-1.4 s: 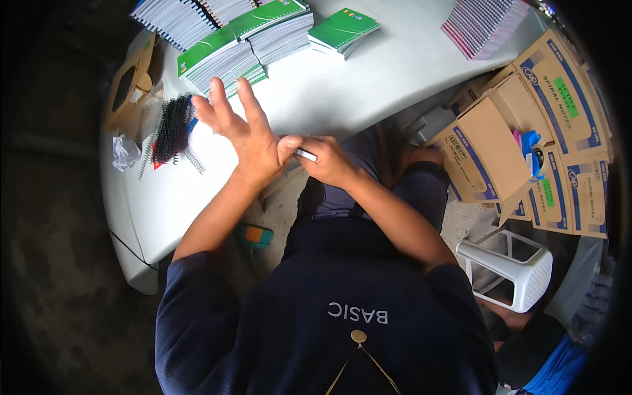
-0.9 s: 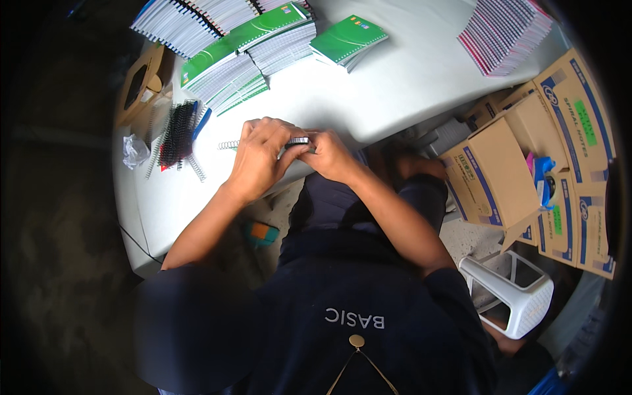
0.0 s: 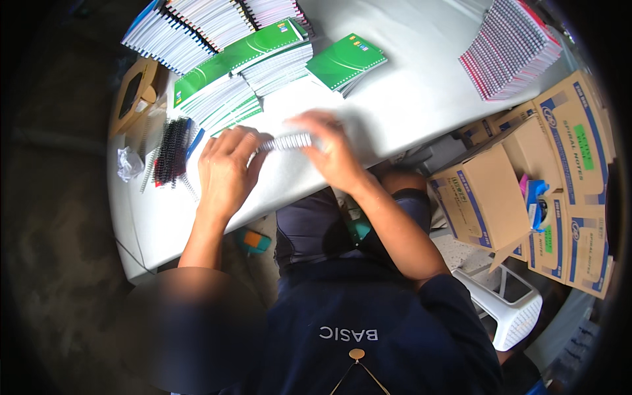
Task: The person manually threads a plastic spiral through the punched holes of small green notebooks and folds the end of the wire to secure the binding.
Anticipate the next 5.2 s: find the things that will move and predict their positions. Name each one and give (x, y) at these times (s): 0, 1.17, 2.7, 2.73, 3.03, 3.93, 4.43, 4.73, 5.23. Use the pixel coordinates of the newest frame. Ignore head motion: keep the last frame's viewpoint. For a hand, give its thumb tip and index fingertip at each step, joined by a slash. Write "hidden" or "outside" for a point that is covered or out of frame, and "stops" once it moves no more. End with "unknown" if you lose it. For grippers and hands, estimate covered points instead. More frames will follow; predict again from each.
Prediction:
small green notebook: (276, 145) (304, 120) (418, 96) stops
small green notebook: (347, 60) (356, 178) (282, 158) (282, 158) (292, 156) (306, 152) (298, 159) (287, 183) (291, 191)
black spiral coil: (279, 143) (326, 139) (407, 106) stops
black spiral coil: hidden hidden (158, 146) (156, 144) (243, 140) (245, 154) (235, 147) (233, 170) (251, 175)
left hand: (265, 153)/(267, 137) (292, 172)/(293, 139) (156, 154)/(153, 156) (152, 152)/(150, 155) (215, 161)/(222, 149) (253, 146)/(253, 158) (287, 171)/(250, 122) (286, 200)/(240, 154) (313, 218)/(287, 174)
right hand: (308, 139)/(302, 123) (366, 182)/(359, 170) (292, 162)/(279, 151) (292, 161)/(279, 150) (303, 158)/(292, 148) (317, 155)/(305, 142) (309, 165)/(299, 150) (297, 182)/(284, 169) (304, 188)/(283, 176)

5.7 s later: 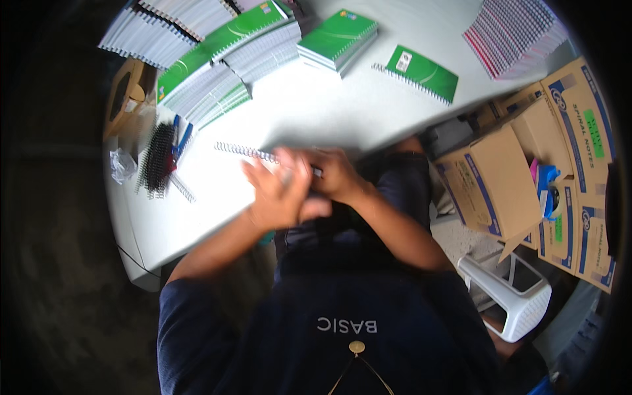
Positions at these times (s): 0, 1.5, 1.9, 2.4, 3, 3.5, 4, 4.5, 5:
small green notebook: (284, 166) (422, 73) stops
small green notebook: (338, 34) (338, 34) (303, 101) (269, 111) (273, 122) (311, 125) (311, 125) (310, 130) (306, 129)
black spiral coil: (259, 155) (433, 61) stops
black spiral coil: hidden hidden hidden hidden hidden (156, 145) (240, 138) (239, 133) (235, 147)
left hand: (326, 215)/(310, 164) (367, 72)/(356, 29) (298, 125)/(306, 109) (259, 125)/(260, 113) (170, 142)/(158, 144) (150, 133)/(163, 131) (246, 121)/(253, 137) (248, 129)/(246, 122) (196, 159)/(189, 141)
right hand: (296, 173)/(280, 149) (454, 97)/(478, 95) (317, 137)/(331, 94) (304, 130)/(297, 105) (301, 134)/(285, 114) (315, 128)/(301, 114) (314, 128)/(303, 112) (312, 135)/(301, 120) (312, 133)/(301, 120)

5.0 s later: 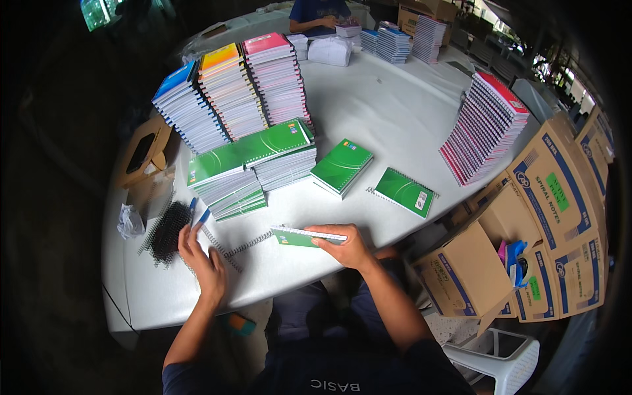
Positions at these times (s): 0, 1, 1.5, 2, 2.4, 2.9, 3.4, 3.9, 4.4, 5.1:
small green notebook: (307, 237) (312, 232) (310, 240) (310, 236) (310, 237) (310, 238) (308, 245) (302, 251) (299, 253) (287, 278)
black spiral coil: (249, 244) hidden hidden (253, 263) (249, 242) (247, 238) (246, 245) (228, 259) (241, 243) (245, 267)
black spiral coil: (211, 240) (262, 219) (260, 211) stops
left hand: (213, 245)/(210, 228) (266, 220)/(265, 225) (267, 237)/(268, 225) (272, 261)/(268, 249) (264, 232)/(264, 233) (268, 232)/(264, 235) (268, 241)/(272, 223) (258, 251)/(265, 246) (264, 252)/(263, 233) (293, 288)/(233, 236)
right hand: (315, 242)/(308, 231) (318, 235)/(311, 221) (317, 242)/(308, 231) (317, 238)/(310, 224) (317, 240)/(310, 227) (317, 242)/(309, 229) (315, 247)/(307, 236) (311, 255)/(300, 244) (308, 257)/(299, 245) (292, 276)/(283, 267)

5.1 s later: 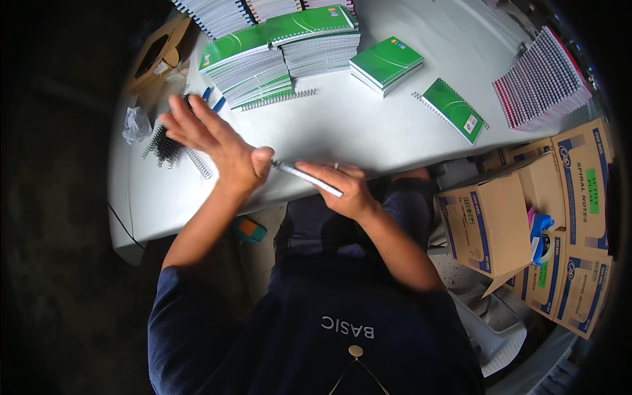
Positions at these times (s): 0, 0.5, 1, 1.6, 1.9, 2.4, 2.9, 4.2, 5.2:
small green notebook: (308, 178) (312, 178) (299, 154) (330, 150) (358, 146) (396, 146) (468, 113) (456, 108) (456, 108)
small green notebook: (386, 60) (386, 60) (386, 60) (386, 60) (386, 60) (386, 60) (386, 60) (347, 136) (355, 124)
black spiral coil: (259, 158) (262, 151) (289, 143) (324, 138) (357, 131) (398, 138) (458, 125) (444, 118) (444, 118)
black spiral coil: (278, 99) (278, 99) (278, 99) (278, 99) (278, 99) (278, 99) (278, 99) (278, 99) (284, 113)
left hand: (314, 188)/(247, 118) (328, 227)/(311, 163) (343, 191)/(342, 150) (340, 152)/(350, 142) (373, 148)/(377, 139) (408, 151)/(406, 141) (435, 108)/(447, 88) (320, 140)/(327, 117) (306, 95)/(301, 120)
right hand: (315, 176)/(305, 162) (314, 178)/(305, 158) (316, 168)/(314, 154) (328, 156)/(329, 150) (353, 147)/(351, 144) (385, 151)/(385, 142) (461, 146)/(469, 129) (364, 141)/(361, 131) (367, 134)/(359, 110)

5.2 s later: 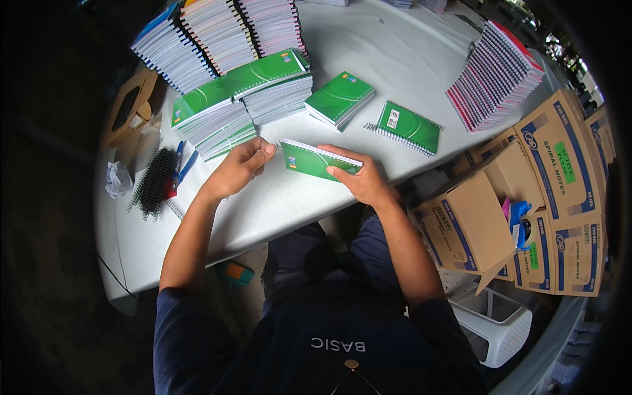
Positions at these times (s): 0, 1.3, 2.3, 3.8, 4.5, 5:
small green notebook: (319, 161) (303, 195) (282, 216) (409, 122) stops
small green notebook: (340, 97) (340, 97) (340, 97) (340, 97) (306, 162) (307, 172)
black spiral coil: (252, 161) (254, 164) (250, 198) (416, 108) stops
left hand: (269, 143)/(268, 166) (300, 248)/(274, 190) (316, 253)/(293, 197) (409, 132)/(412, 117) (268, 160)/(266, 136) (199, 177)/(188, 168)
right hand: (329, 170)/(320, 148) (308, 200)/(301, 183) (291, 216)/(280, 197) (458, 136)/(451, 125) (325, 170)/(325, 157) (311, 181)/(302, 166)

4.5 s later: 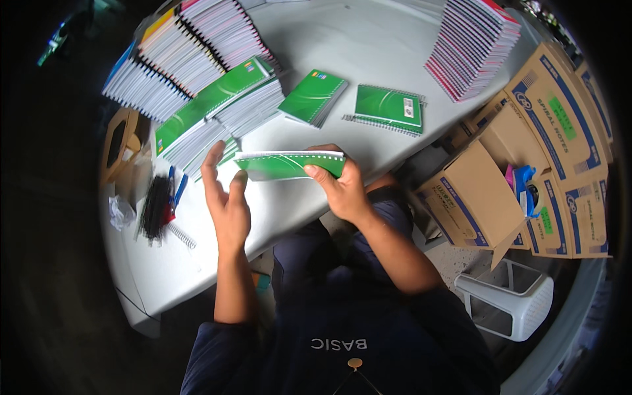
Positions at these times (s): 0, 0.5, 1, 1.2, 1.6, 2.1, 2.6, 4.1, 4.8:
small green notebook: (290, 165) (296, 174) (289, 174) (289, 175) (287, 173) (286, 174) (287, 175) (292, 183) (295, 177)
black spiral coil: (181, 235) (178, 236) (176, 238) (184, 229) (218, 206) (215, 209) (207, 186) (229, 185) (221, 173)
left hand: (247, 173)/(242, 149) (193, 198)/(181, 191) (165, 212)/(171, 209) (182, 209)/(191, 204) (227, 187)/(236, 196) (222, 177)/(231, 204) (237, 186)/(231, 169) (245, 188)/(239, 184) (244, 178)/(245, 166)
right hand: (305, 172)/(303, 158) (297, 183)/(286, 170) (290, 181)/(279, 170) (290, 182)/(278, 171) (290, 178)/(277, 164) (289, 178)/(278, 166) (289, 181)/(279, 169) (303, 185)/(293, 172) (304, 181)/(295, 168)

